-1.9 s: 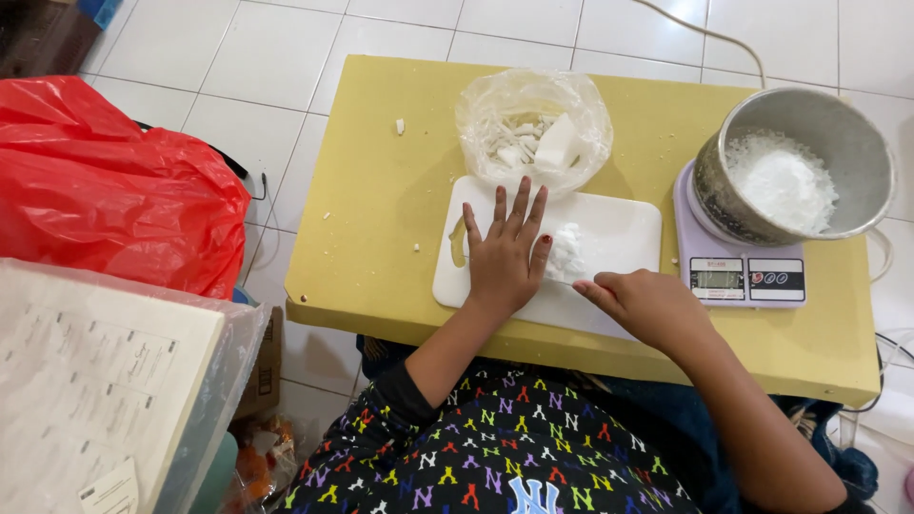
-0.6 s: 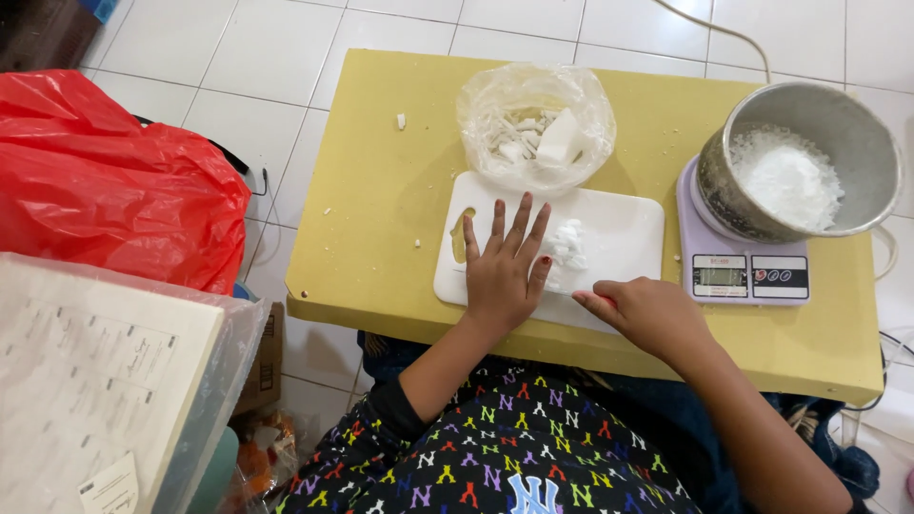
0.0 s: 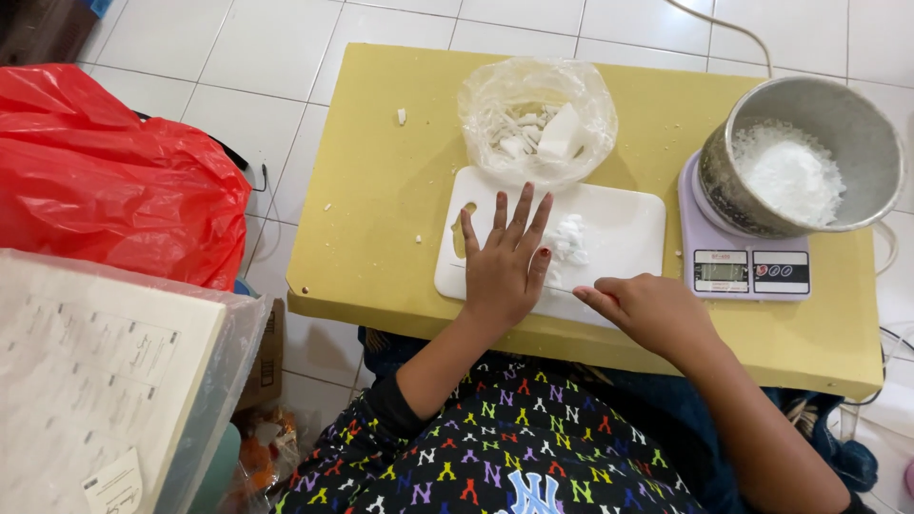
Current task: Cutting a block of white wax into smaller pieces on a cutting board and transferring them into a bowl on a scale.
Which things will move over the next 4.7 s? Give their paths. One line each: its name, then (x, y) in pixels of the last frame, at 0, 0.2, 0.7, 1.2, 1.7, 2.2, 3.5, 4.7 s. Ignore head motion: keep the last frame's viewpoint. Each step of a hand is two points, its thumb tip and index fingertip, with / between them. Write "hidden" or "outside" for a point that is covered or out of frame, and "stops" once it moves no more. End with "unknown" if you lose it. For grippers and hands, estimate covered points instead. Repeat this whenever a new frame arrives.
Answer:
kitchen knife with dark handle: (556, 288) (554, 286) (555, 282) (553, 284) (552, 281) (558, 261) (557, 254) (560, 263)
left hand: (548, 249)/(551, 200) (549, 248)/(549, 200) (547, 253)/(557, 198) (554, 252)/(555, 198) (538, 284)/(551, 241) (544, 248)/(552, 194) (555, 223)/(557, 211) (563, 238)/(563, 189)
right hand: (579, 293)/(612, 319) (578, 293)/(607, 316) (580, 285)/(607, 312) (572, 290)/(597, 311) (579, 287)/(590, 313) (583, 265)/(593, 291) (583, 266)/(606, 300) (583, 265)/(592, 285)

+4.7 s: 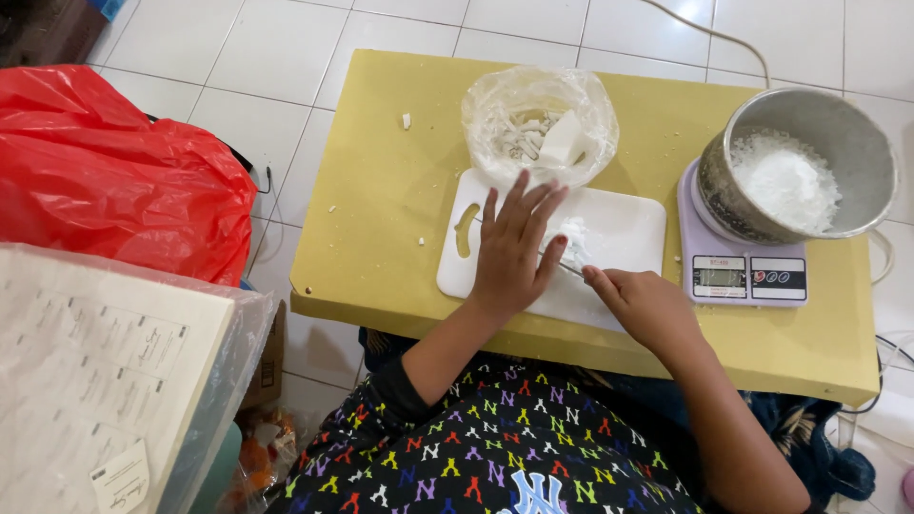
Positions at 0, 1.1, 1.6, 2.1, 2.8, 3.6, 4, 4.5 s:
left hand: (566, 240)/(566, 192) (549, 227)/(550, 178) (542, 231)/(550, 185) (537, 235)/(549, 184) (535, 244)/(545, 189) stops
right hand: (586, 268)/(594, 288) (579, 261)/(607, 303) (578, 267)/(598, 304) (578, 263)/(596, 298) (581, 271)/(607, 309) (578, 277)/(596, 308) stops

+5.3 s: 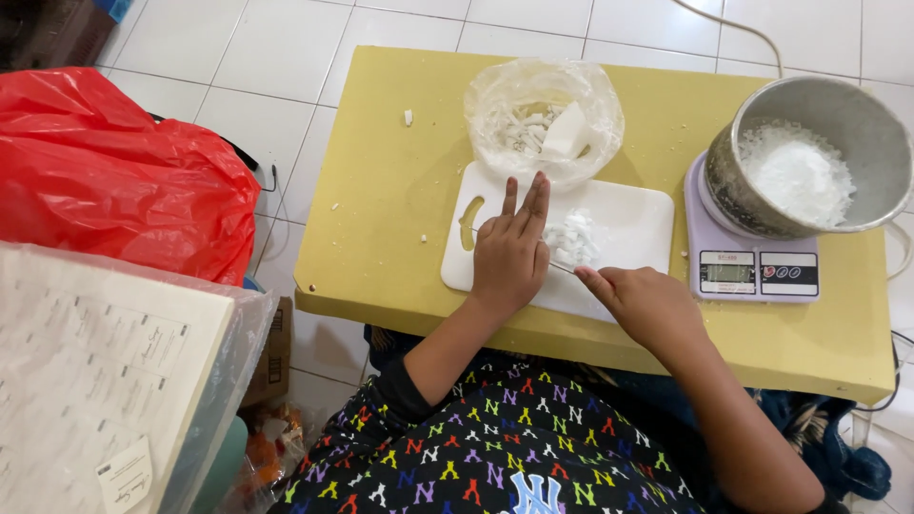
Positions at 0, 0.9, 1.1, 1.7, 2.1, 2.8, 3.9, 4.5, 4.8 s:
left hand: (536, 241)/(547, 185) (534, 243)/(549, 187) (536, 242)/(551, 186) (536, 241)/(551, 188) (529, 249)/(549, 194) (532, 243)/(549, 189) (528, 237)/(527, 184) (552, 332)/(551, 303) (556, 281)/(558, 272)
right hand: (579, 270)/(598, 297) (578, 270)/(603, 300) (577, 270)/(599, 299) (574, 267)/(597, 298) (572, 274)/(598, 312) (571, 269)/(597, 304) (581, 269)/(595, 302) (586, 266)/(591, 299) (597, 263)/(599, 314)

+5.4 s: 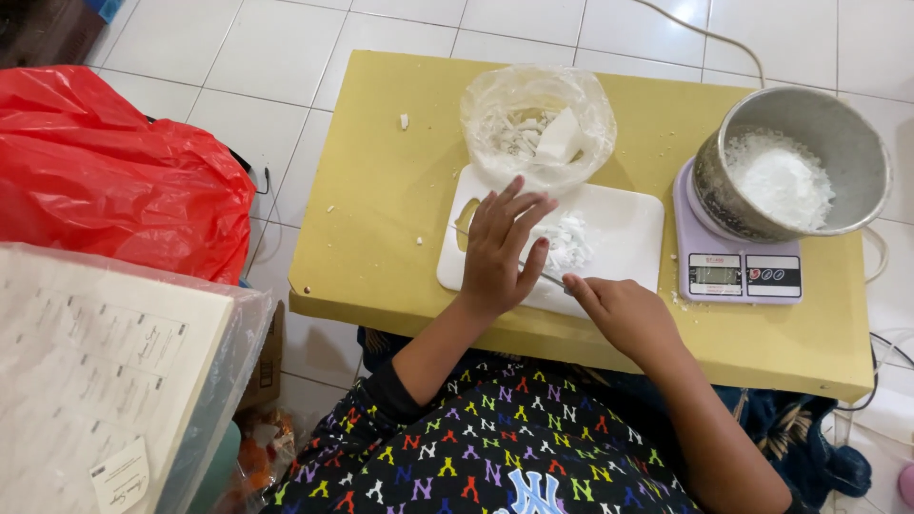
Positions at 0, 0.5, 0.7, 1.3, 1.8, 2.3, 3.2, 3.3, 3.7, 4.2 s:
kitchen knife with dark handle: (548, 278) (548, 289) (547, 299) (554, 270) (558, 268) (554, 275) (565, 258) (563, 258) (552, 252) (551, 252)
left hand: (544, 240)/(554, 205) (543, 239)/(544, 190) (544, 253)/(546, 201) (551, 222)/(545, 172) (554, 240)/(554, 179) (548, 247)/(552, 192) (563, 258)/(567, 197) (559, 246)/(567, 196) (520, 146)/(533, 115) (519, 169)/(527, 151)
right hand: (568, 278)/(578, 299) (570, 287)/(581, 314) (566, 298)/(577, 324) (571, 266)/(586, 292) (573, 258)/(582, 290) (569, 272)/(582, 301) (588, 252)/(597, 284) stops

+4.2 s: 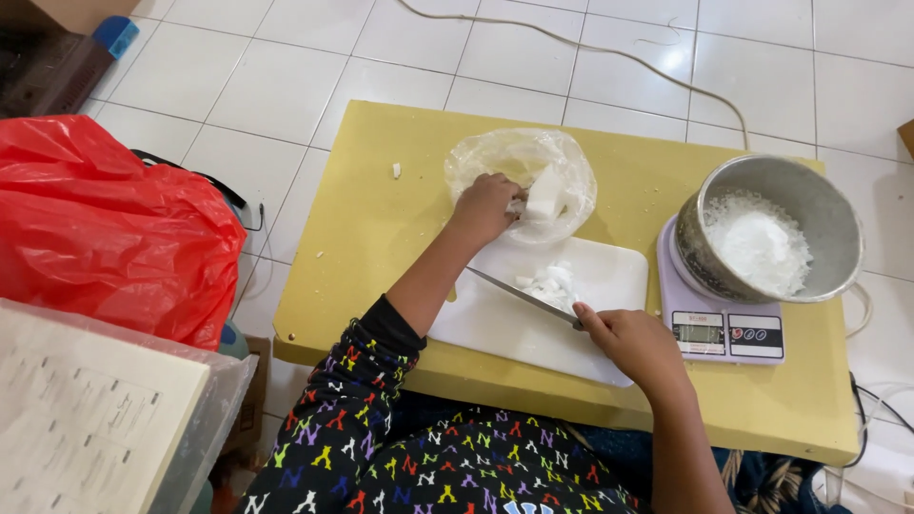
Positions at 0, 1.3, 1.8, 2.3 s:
white wax chunk: (516, 206) (540, 312) (528, 324) (533, 320)
left hand: (512, 216)/(520, 199) (538, 318)/(541, 307) (546, 322)/(534, 316) (559, 320)/(533, 311)

